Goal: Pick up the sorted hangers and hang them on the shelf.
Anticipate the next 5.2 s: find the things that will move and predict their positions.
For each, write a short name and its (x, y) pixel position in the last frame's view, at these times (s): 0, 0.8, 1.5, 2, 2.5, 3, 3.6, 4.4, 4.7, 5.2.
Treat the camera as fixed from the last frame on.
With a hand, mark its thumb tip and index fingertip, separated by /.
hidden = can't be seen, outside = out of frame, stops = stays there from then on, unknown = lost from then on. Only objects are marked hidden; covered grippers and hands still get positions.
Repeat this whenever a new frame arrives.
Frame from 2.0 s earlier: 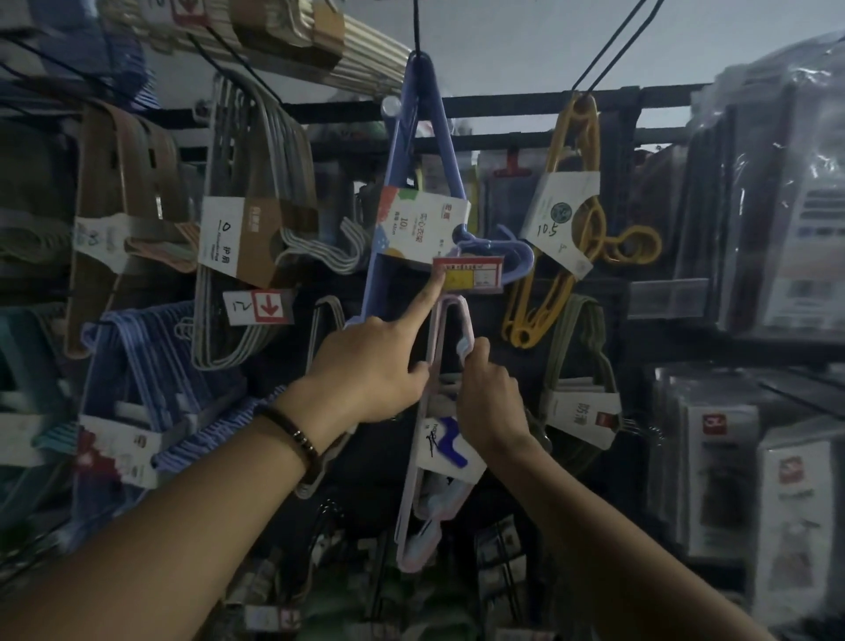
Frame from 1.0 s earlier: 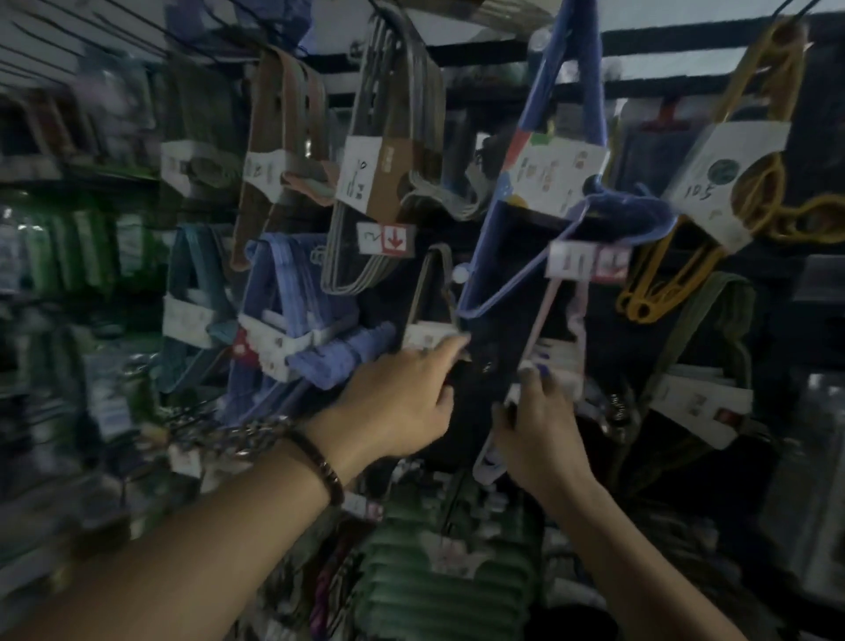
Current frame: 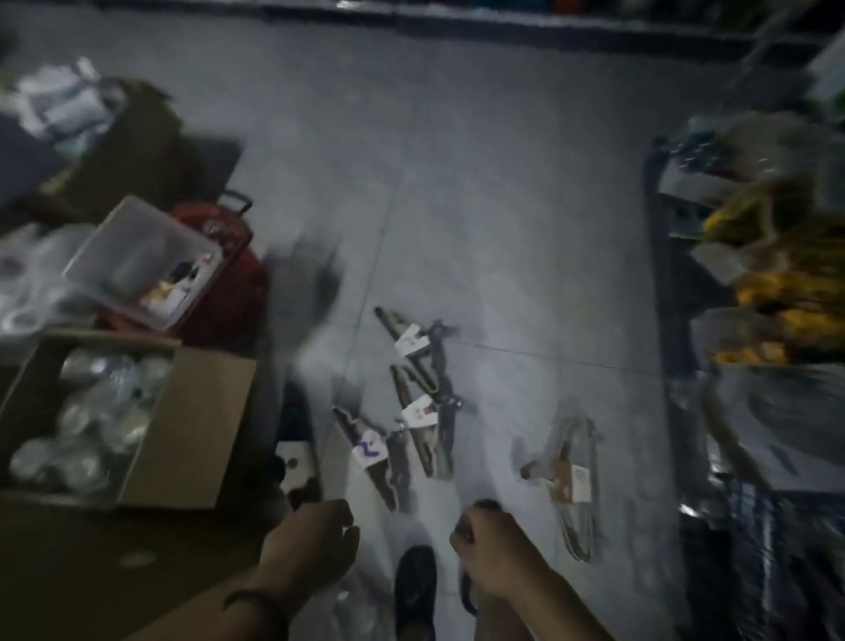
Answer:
pink and blue hanger pack: (368, 451) (363, 448) (365, 445) (381, 437) (545, 371) hidden hidden hidden hidden hidden
pink and blue hanger pack: (368, 451) (363, 448) (365, 448) (379, 440) (506, 370) outside hidden hidden hidden hidden
left hand: (358, 517)/(351, 519) (383, 520)/(382, 522) (350, 480)/(346, 484) (339, 375)/(330, 384) (584, 213)/(527, 209) unknown
right hand: (449, 528)/(464, 549) (381, 475)/(392, 467) (384, 470)/(386, 469) (392, 463)/(403, 455) (544, 287)/(563, 233) unknown

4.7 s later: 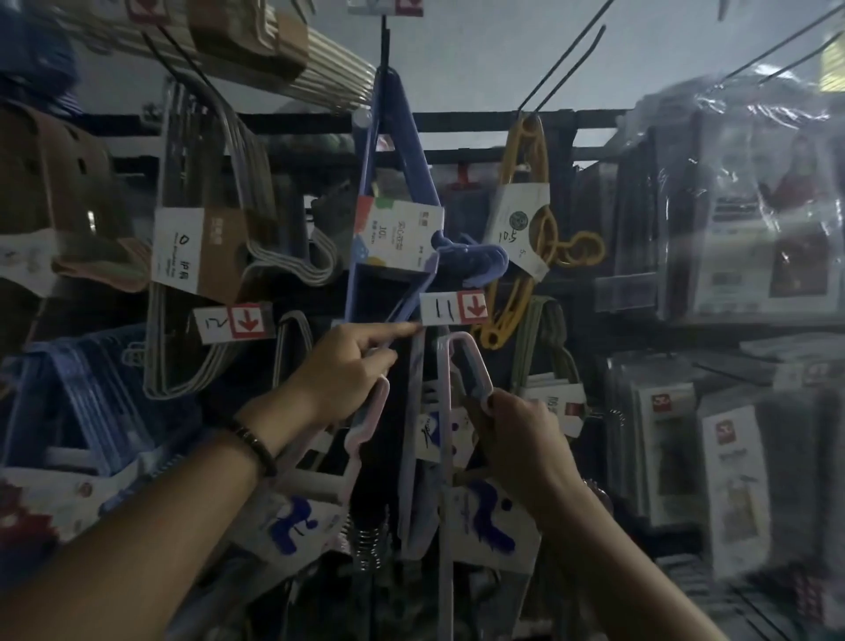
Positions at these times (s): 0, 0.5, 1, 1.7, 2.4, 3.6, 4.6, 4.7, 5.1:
pink and blue hanger pack: (487, 522) (483, 474) (437, 449) (454, 400) (454, 400) hidden hidden hidden hidden
pink and blue hanger pack: (294, 525) (313, 514) (326, 530) (375, 543) (461, 486) (444, 455) stops
flip-up price tag marked 11: (454, 308) (454, 277) (454, 279) (450, 280) (446, 280) hidden hidden hidden hidden
left hand: (388, 344)/(423, 319) (388, 318)/(425, 263) (391, 318)/(421, 265) (409, 322)/(420, 255) (405, 315)/(425, 245) outside/(228, 636) unknown
right hand: (471, 406)/(481, 426) (464, 364)/(474, 386) (455, 387)/(456, 386) (398, 441)/(405, 423) (471, 400)/(472, 381) (286, 635)/(304, 635) unknown

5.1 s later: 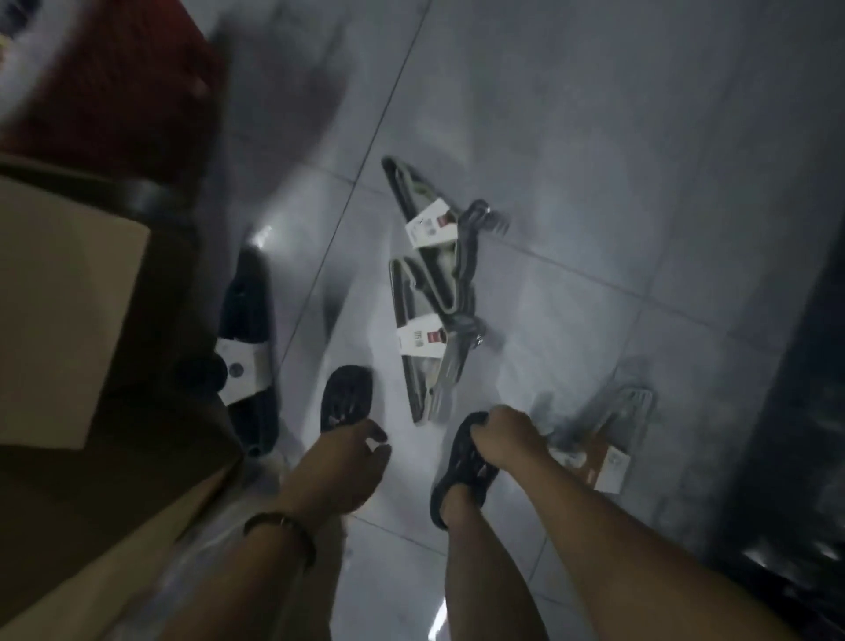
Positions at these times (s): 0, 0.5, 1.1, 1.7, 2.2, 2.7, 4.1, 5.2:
cream hanger pack: (422, 337) (422, 337) (439, 352) outside hidden hidden hidden hidden
cream hanger pack: (422, 337) (422, 337) (439, 352) outside hidden hidden hidden hidden
left hand: (388, 443)/(387, 443) (370, 384)/(371, 389) (400, 354)/(374, 340) unknown
right hand: (475, 427)/(484, 436) (420, 367)/(433, 375) (453, 390)/(449, 395) outside unknown

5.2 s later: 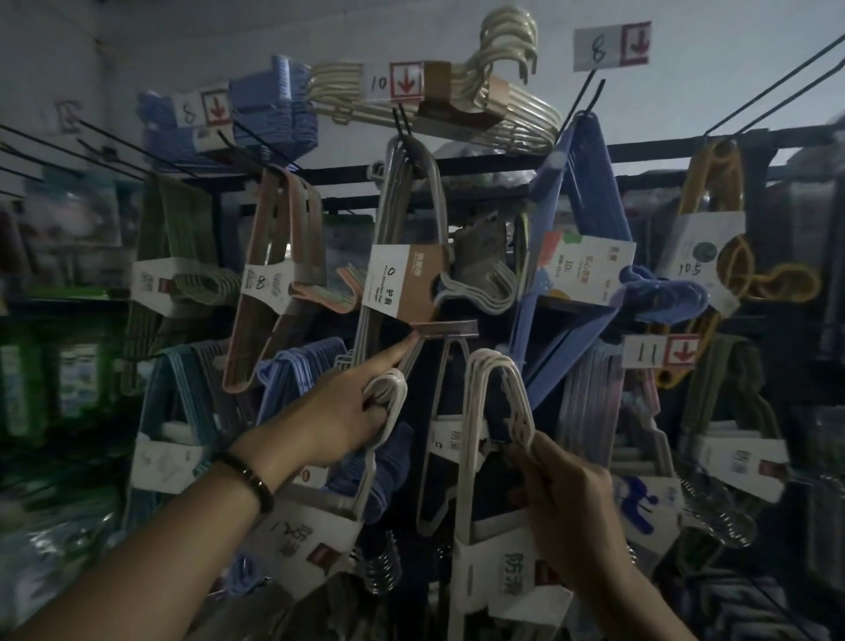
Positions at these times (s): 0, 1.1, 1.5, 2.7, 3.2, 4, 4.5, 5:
cream hanger pack: (512, 575) (490, 530) (477, 513) (440, 457) (454, 464) stops
cream hanger pack: (301, 545) (312, 529) (292, 508) (343, 531) (380, 544) (459, 523) (466, 536) (471, 526)
left hand: (381, 399)/(415, 320) (391, 397)/(428, 321) (389, 363)/(426, 302) (394, 377)/(429, 307) (406, 380)/(430, 303) (413, 387)/(427, 299) (417, 395)/(431, 301) (415, 396)/(433, 303)
right hand: (516, 451)/(511, 464) (488, 417)/(488, 439) (483, 413)/(478, 429) (453, 417)/(447, 442) (412, 443)/(422, 423) (476, 438)/(465, 418) (483, 443)/(472, 430) (485, 429)/(482, 431)

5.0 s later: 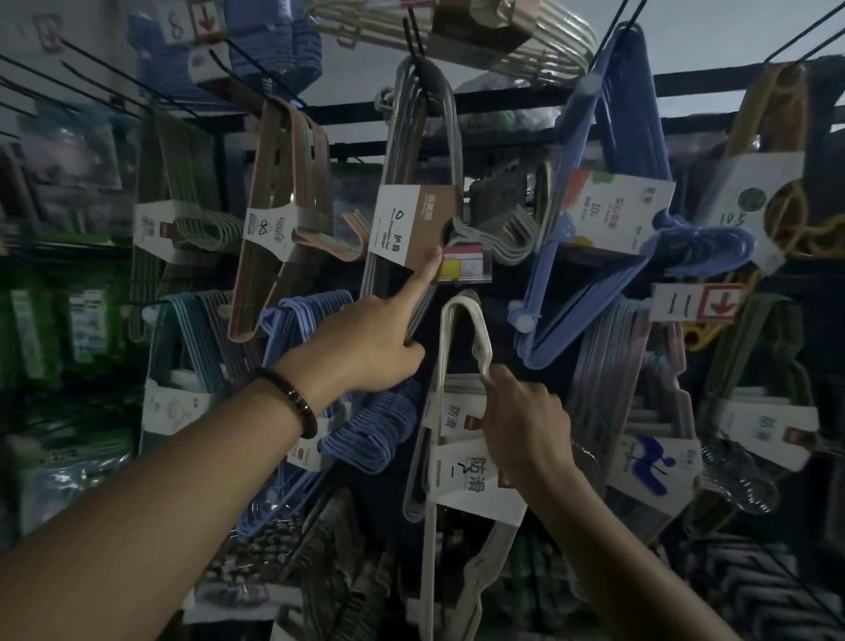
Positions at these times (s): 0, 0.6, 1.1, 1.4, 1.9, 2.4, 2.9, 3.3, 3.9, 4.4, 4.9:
cream hanger pack: (475, 478) (461, 431) (459, 420) stops
flip-up price tag marked 7: (462, 264) (463, 264) (455, 271) (455, 296) stops
left hand: (420, 345)/(442, 243) (437, 349)/(441, 244) (425, 370)/(417, 279) (290, 608)/(282, 613) unknown
right hand: (495, 382)/(491, 384) (485, 376)/(484, 371) (448, 413)/(468, 376) (357, 572)/(360, 582) outside unknown

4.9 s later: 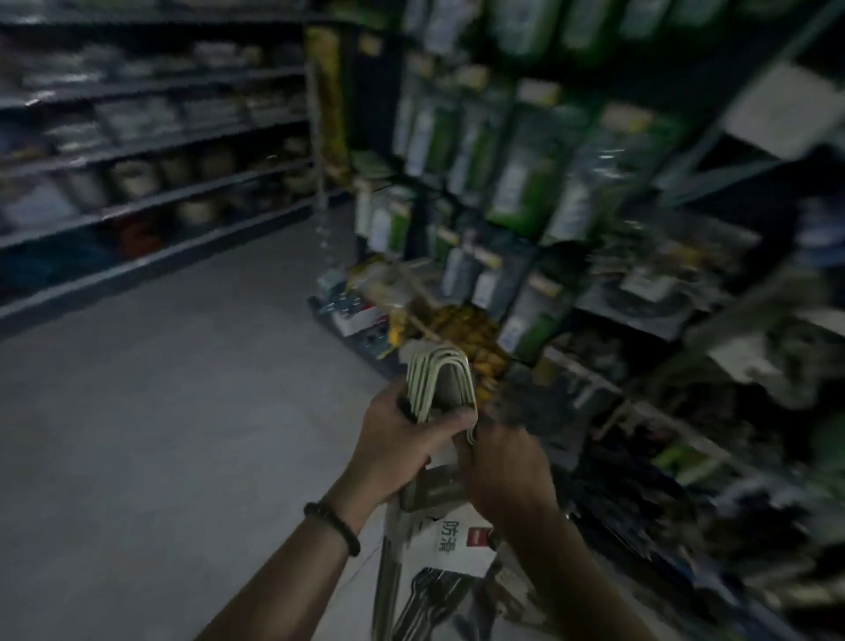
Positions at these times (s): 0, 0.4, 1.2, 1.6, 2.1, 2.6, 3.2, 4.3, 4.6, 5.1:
olive green hanger pack: (449, 539) outside hidden hidden hidden hidden outside hidden hidden hidden
olive green hanger pack: (433, 522) (816, 580) outside outside outside outside outside outside outside outside
left hand: (465, 415)/(452, 399) outside unknown
right hand: (451, 420)/(463, 439) outside unknown

